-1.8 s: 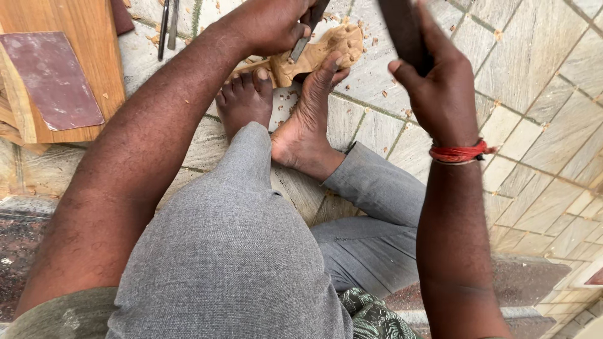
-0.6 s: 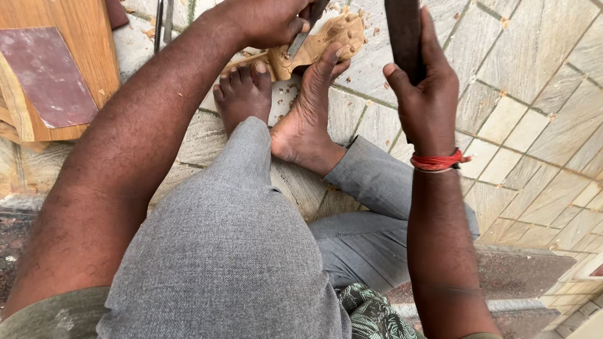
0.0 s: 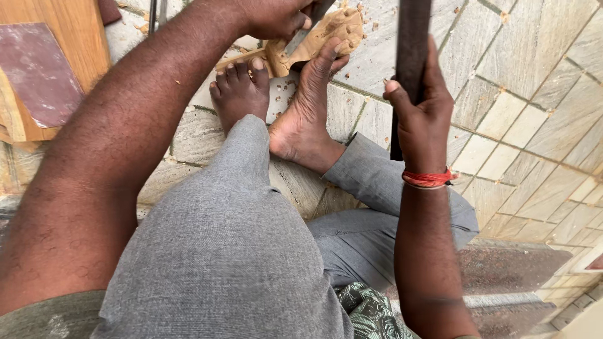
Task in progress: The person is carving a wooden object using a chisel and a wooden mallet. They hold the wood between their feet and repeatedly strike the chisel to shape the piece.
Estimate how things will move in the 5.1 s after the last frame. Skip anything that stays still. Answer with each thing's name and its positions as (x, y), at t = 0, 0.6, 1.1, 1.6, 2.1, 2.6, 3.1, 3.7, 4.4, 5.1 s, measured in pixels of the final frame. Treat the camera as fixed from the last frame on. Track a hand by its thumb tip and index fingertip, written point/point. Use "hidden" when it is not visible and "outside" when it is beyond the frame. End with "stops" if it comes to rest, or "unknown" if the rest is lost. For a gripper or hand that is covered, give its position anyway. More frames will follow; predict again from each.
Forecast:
dark wooden mallet: (411, 57) (406, 56) (379, 60) (372, 77) (394, 102) (388, 106) (436, 33) stops
flat steel chisel: (307, 28) (308, 26) (316, 30) (318, 44) (269, 17) (248, 9) (293, 110) (314, 71) (304, 20) (297, 29)
carved wooden leg piece: (301, 46) (301, 46) (301, 46) (301, 46) (301, 46) (301, 46) (301, 46) (313, 30) (311, 2) (305, 1)
left hand: (308, 28)/(311, 17) (308, 26)/(316, 16) (311, 33)/(321, 17) (310, 43)/(317, 36) (273, 16)/(266, 11) (265, 21)/(254, 14) (298, 107)/(302, 101) (284, 71)/(267, 34) (292, 54)/outside (289, 44)/(264, 5)
right hand: (388, 87)/(428, 40) (381, 84)/(423, 35) (366, 92)/(406, 45) (347, 119)/(386, 82) (367, 121)/(383, 101) (361, 115)/(362, 112) (315, 96)/(295, 98) (311, 83)/(320, 62) (308, 37)/(310, 12) (301, 52)/(303, 21)

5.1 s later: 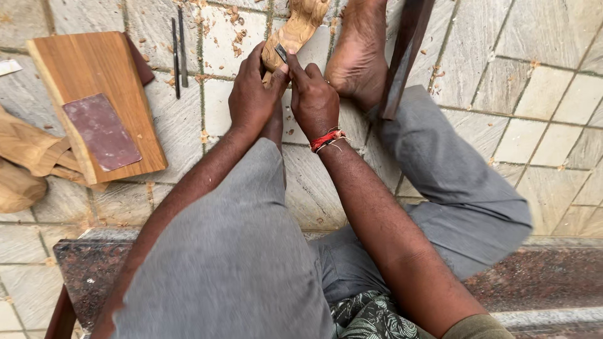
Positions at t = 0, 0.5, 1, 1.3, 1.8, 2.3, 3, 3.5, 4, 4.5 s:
flat steel chisel: (286, 58) (280, 53) (279, 45) (281, 47) (281, 50) (280, 51) (280, 53) (279, 48) (276, 39) (291, 66)
left hand: (285, 71)/(259, 45) (282, 64)/(260, 48) (279, 59)/(259, 49) (278, 60)/(256, 49) (279, 62)/(256, 51) (280, 57)/(259, 52) (278, 60)/(255, 50) (278, 59)/(256, 54) (277, 52)/(257, 50) (289, 102)/(282, 68)
right hand: (294, 77)/(290, 51) (291, 72)/(284, 49) (290, 66)/(284, 42) (292, 69)/(287, 45) (292, 69)/(286, 46) (289, 63)/(283, 39) (287, 66)/(282, 42) (287, 64)/(282, 40) (287, 56)/(280, 30) (299, 83)/(297, 63)

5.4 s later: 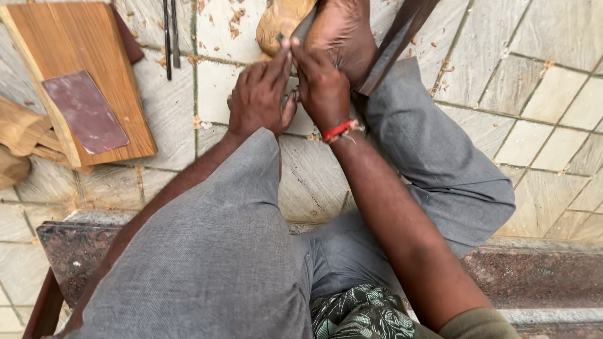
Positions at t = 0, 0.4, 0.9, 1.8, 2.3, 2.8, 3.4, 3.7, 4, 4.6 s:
flat steel chisel: (285, 44) (286, 49) (285, 40) (284, 38) (278, 27) (276, 33) (274, 14) (278, 27) (276, 25) (287, 53)
left hand: (290, 100)/(287, 53) (289, 101)/(288, 59) (290, 100)/(285, 54) (290, 97)/(281, 51) (290, 95)/(277, 44) (287, 94)/(279, 42) (288, 95)/(278, 40) (288, 94)/(282, 41) (289, 94)/(280, 40) (287, 96)/(291, 69)
right hand: (300, 64)/(294, 43) (300, 71)/(296, 49) (300, 62)/(295, 41) (296, 56)/(290, 36) (292, 48)/(286, 26) (291, 50)/(284, 28) (287, 32)/(279, 6) (291, 42)/(284, 17) (289, 40)/(279, 13) (301, 76)/(295, 51)

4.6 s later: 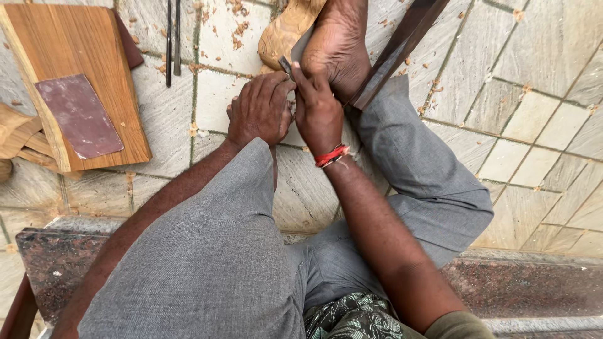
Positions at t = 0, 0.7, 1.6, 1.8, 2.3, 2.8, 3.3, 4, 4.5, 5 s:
flat steel chisel: (287, 68) (291, 63) (289, 61) (287, 47) (283, 40) (280, 39) (280, 41) (277, 34) (283, 37) (283, 37)
left hand: (285, 108)/(290, 82) (288, 109)/(290, 62) (290, 111)/(289, 60) (291, 108)/(286, 56) (287, 105)/(284, 53) (286, 106)/(285, 64) (282, 104)/(283, 53) (283, 103)/(282, 56) (286, 101)/(281, 50) (285, 103)/(284, 55)
right hand: (300, 89)/(295, 66) (304, 85)/(298, 59) (299, 76)/(296, 55) (299, 70)/(295, 49) (294, 57)/(290, 36) (290, 56)/(287, 36) (293, 62)/(289, 43) (288, 51)/(286, 36) (292, 53)/(290, 35) (293, 55)/(290, 39)

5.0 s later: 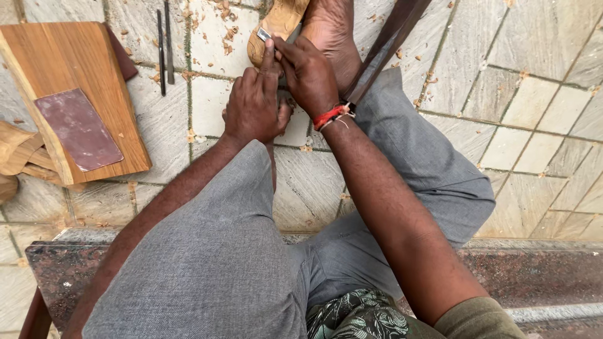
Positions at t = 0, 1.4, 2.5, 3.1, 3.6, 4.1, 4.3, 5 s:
flat steel chisel: (268, 39) (275, 66) (276, 66) (276, 68) (275, 67) (268, 65) (271, 64) (263, 45)
left hand: (275, 104)/(269, 56) (276, 117)/(277, 96) (282, 118)/(275, 103) (281, 116)/(276, 89) (280, 114)/(274, 83) (278, 111)/(267, 68) (279, 114)/(269, 71) (274, 113)/(273, 100)
right hand: (279, 56)/(275, 40) (286, 82)/(281, 68) (287, 79)/(280, 64) (288, 81)/(281, 66) (286, 80)/(280, 64) (280, 74)/(274, 62) (282, 76)/(277, 63) (285, 31)/(281, 25)

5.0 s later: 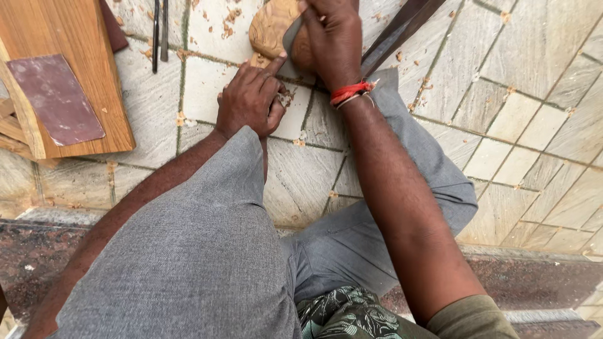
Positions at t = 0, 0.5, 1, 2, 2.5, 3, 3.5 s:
dark wooden mallet: (407, 23) (407, 23) (407, 23) (407, 23) (407, 23) (399, 21) outside
flat steel chisel: (270, 25) (265, 7) (314, 105) (306, 107) stops
thin black chisel: (155, 30) (155, 30) (155, 30) (157, 11) (156, 24) (181, 16) outside
thin grey chisel: (165, 24) (165, 24) (165, 24) (152, 4) (141, 8) stops
left hand: (273, 99)/(274, 86) (274, 96)/(274, 88) (196, 65)/(194, 58) (162, 37)/(153, 39) (172, 59)/(155, 55) (203, 37)/(187, 18) (229, 5)/outside
right hand: (296, 13)/(293, 6) (290, 35)/(276, 17) (315, 116)/(313, 95) (333, 107)/(328, 97) (404, 42)/(429, 48) (407, 28)/(402, 38) (356, 44)/outside

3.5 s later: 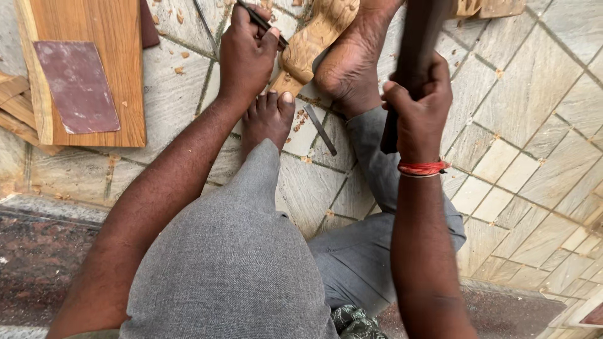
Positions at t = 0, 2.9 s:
left hand: (273, 29)/(264, 16) (287, 38)/(282, 32)

